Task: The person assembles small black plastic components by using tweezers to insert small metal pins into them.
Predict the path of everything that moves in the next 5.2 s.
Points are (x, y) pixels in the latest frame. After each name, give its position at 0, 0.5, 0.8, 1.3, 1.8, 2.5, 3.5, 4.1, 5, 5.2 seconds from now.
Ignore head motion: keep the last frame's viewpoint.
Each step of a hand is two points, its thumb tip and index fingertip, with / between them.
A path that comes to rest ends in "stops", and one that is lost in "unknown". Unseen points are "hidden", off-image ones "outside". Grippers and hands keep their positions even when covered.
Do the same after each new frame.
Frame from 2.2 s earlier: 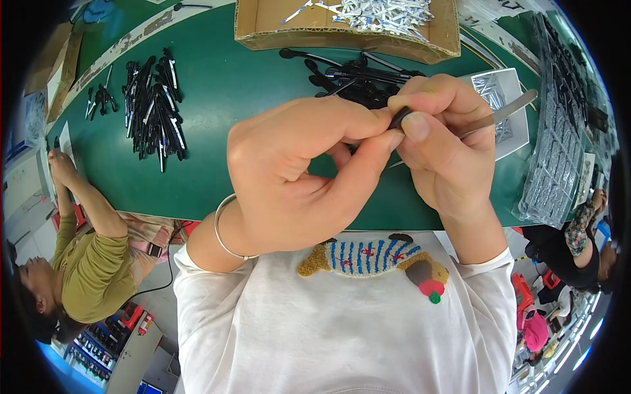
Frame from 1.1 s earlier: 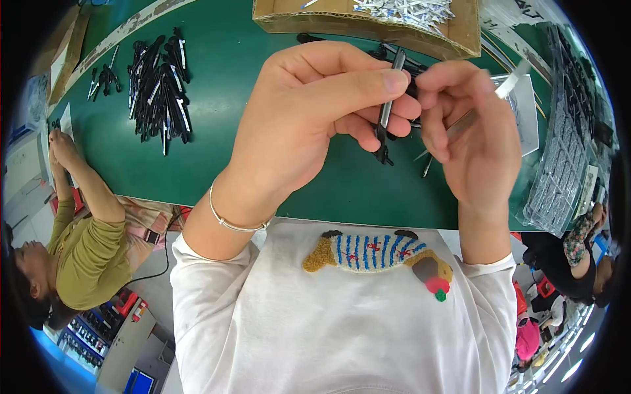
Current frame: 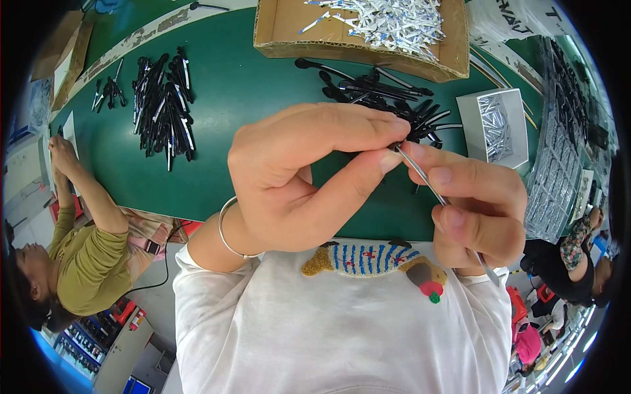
metal tweezers: (444, 202) (472, 238) (468, 215) (447, 190) (481, 187) (446, 148) (411, 171) (440, 153) (404, 186) (461, 146)
black plastic arm with silver trim: (394, 147) (396, 157) (397, 163) (389, 141) (379, 118) (348, 140) (358, 188) (356, 152) (357, 198) (347, 188)
left hand: (363, 153)/(384, 131) (364, 146)/(392, 132) (376, 159)/(396, 141) (366, 144)/(389, 123) (341, 98)/(362, 66) (364, 153)/(365, 127) (362, 159)/(377, 151) (366, 161)/(374, 145) (369, 176)/(382, 168) (365, 169)/(377, 161)
right hand: (437, 210)/(450, 213) (440, 214)/(451, 210) (459, 220)/(468, 221) (460, 206)/(469, 210) (392, 157)/(407, 136) (465, 165)/(455, 145) (451, 183)/(445, 151) (449, 162)/(441, 123) (426, 187)/(437, 176) (459, 174)/(475, 137)

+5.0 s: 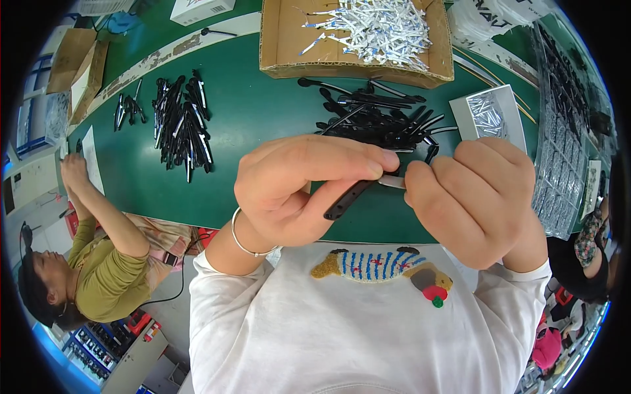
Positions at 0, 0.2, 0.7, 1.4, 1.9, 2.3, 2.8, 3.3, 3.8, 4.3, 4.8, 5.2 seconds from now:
metal tweezers: (396, 182) (441, 139) (424, 165) (437, 202) (427, 212) (440, 203) (447, 207) (435, 174) (420, 142) (434, 140) (443, 138) (407, 143)
black plastic arm with silver trim: (353, 193) (343, 184) (388, 149) (356, 177) (351, 175) (357, 171) (365, 157) (366, 168) (366, 179) (369, 181) (373, 177) (377, 189)
left hand: (363, 175)/(372, 165) (359, 168)/(365, 158) (361, 161)/(369, 163) (322, 185)/(355, 171) (336, 182)/(353, 174) (336, 181)/(358, 166) (349, 138)/(368, 159) (333, 179)/(331, 157) (335, 183)/(340, 167) (346, 184)/(352, 167) (346, 182)/(352, 166) (344, 185)/(360, 176)
right hand: (418, 182)/(424, 169) (444, 166)/(451, 129) (407, 154)/(391, 122) (394, 167)/(385, 146) (382, 170)/(377, 151) (394, 165)/(388, 145) (402, 156)/(399, 141) (400, 193)/(398, 163) (380, 182)/(387, 181) (386, 175)/(397, 181) (395, 167)/(393, 168) (382, 187)/(384, 172)

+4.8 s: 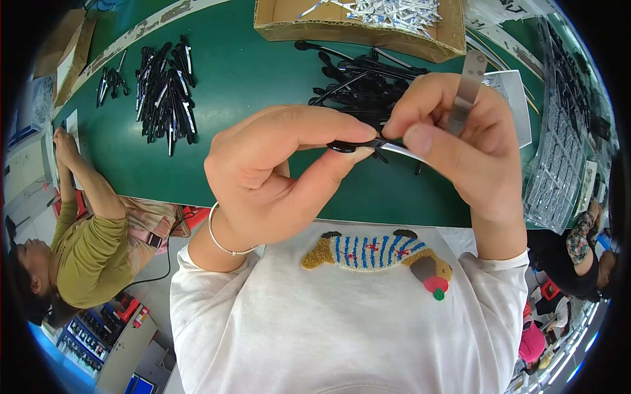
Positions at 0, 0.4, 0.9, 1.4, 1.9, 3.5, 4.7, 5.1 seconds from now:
metal tweezers: (462, 106) (422, 108) (424, 113) (428, 111) (443, 104) (502, 13) outside hidden
black plastic arm with silver trim: (382, 145) (384, 158) (371, 158) (385, 155) (383, 154) (365, 146) (358, 136) (342, 122)
left hand: (348, 149)/(358, 129) (346, 153)/(366, 142) (352, 154)/(367, 134) (354, 155)/(364, 133) (341, 149)/(359, 130) (315, 148)/(313, 134) (310, 141)/(305, 122) (318, 111)/(308, 98)
right hand: (408, 134)/(404, 136) (393, 156)/(392, 141) (396, 158)/(395, 144) (399, 154)/(401, 145) (400, 131)/(399, 132) (460, 4)/(460, 30) outside (448, 11)/(458, 19)

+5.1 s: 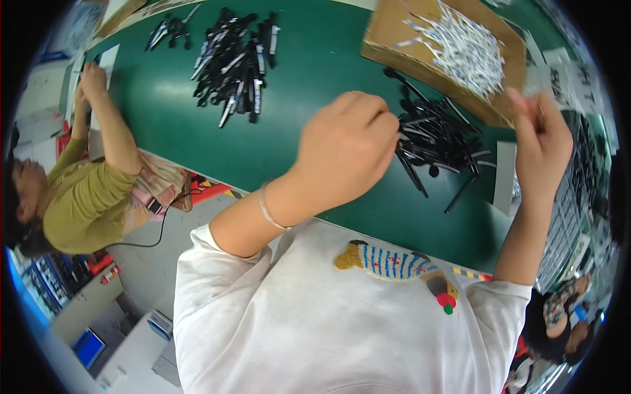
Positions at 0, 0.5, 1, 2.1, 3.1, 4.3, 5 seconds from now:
metal tweezers: hidden hidden hidden (492, 153) (486, 186) (518, 188) (495, 196)
black plastic arm with silver trim: (409, 153) (392, 138) (392, 138) hidden hidden hidden hidden
black plastic arm: hidden hidden (364, 37) (472, 134) (471, 146) (456, 105) (484, 116)
left hand: (394, 137)/(393, 124) (269, 17)/(282, 6) (333, 41)/(339, 25) (447, 127)/(466, 121) (448, 137)/(466, 133) (443, 110)/(450, 97) (467, 130)/(474, 111)
right hand: (516, 94)/(520, 101) (508, 136)/(524, 162) (495, 140)/(511, 113) (482, 142)/(490, 130) (485, 154)/(492, 148) (517, 184)/(519, 178) (495, 161)/(511, 155)

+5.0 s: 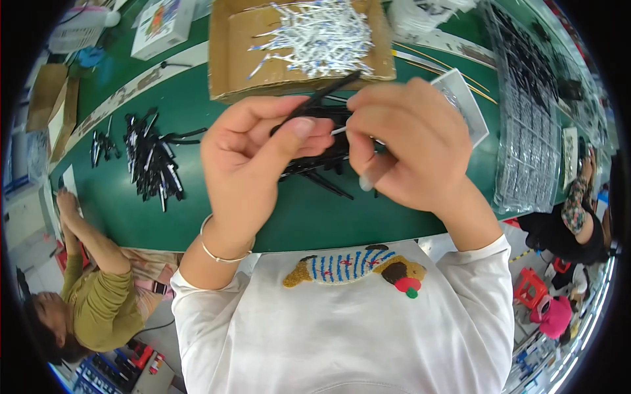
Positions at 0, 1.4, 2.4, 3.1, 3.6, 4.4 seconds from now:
metal tweezers: (379, 167) hidden (386, 104) (392, 96) (414, 117) (374, 114)
black plastic arm: (315, 99) (306, 117) (311, 112) (303, 107) (318, 132) (310, 124)
thin silver metal strip: (340, 130) hidden (328, 100) (316, 101) (330, 123) (324, 111)
left hand: (301, 127)/(302, 103) (291, 134)/(282, 111) (299, 134)/(293, 107) (285, 124)/(287, 112) (305, 153)/(308, 131) (308, 147)/(304, 136)

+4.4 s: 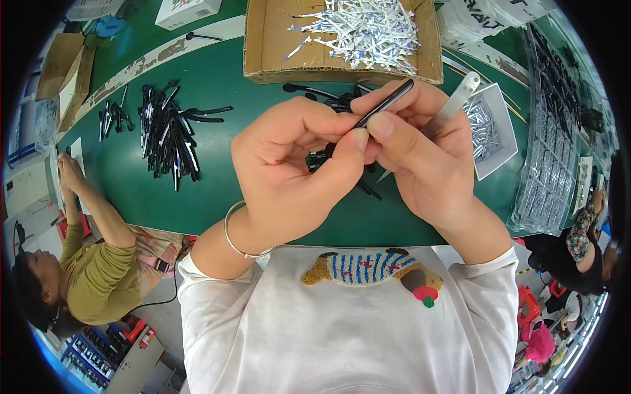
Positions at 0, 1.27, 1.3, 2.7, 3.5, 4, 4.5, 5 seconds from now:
metal tweezers: (436, 122) (468, 112) (468, 112) (402, 206) (434, 230) (413, 174) hidden hidden
black plastic arm: (365, 120) (377, 130) (377, 129) (355, 153) (362, 152) (365, 152) (362, 149) (359, 146)
thin silver metal strip: (382, 108) (386, 118) (385, 117) hidden hidden hidden hidden (340, 143)
left hand: (356, 143)/(355, 131) (359, 152)/(363, 134) (360, 150)/(362, 132) (334, 167)/(339, 141) (343, 156)/(352, 145) (343, 147)/(355, 135) (323, 150)/(326, 127) (357, 163)/(370, 138)
right hand: (381, 119)/(367, 112) (409, 97)/(375, 94) (407, 98)/(374, 94) (401, 240)/(419, 233) (411, 212)/(424, 207) (428, 206)/(435, 192) (371, 144)/(353, 115) (380, 173)/(397, 165)

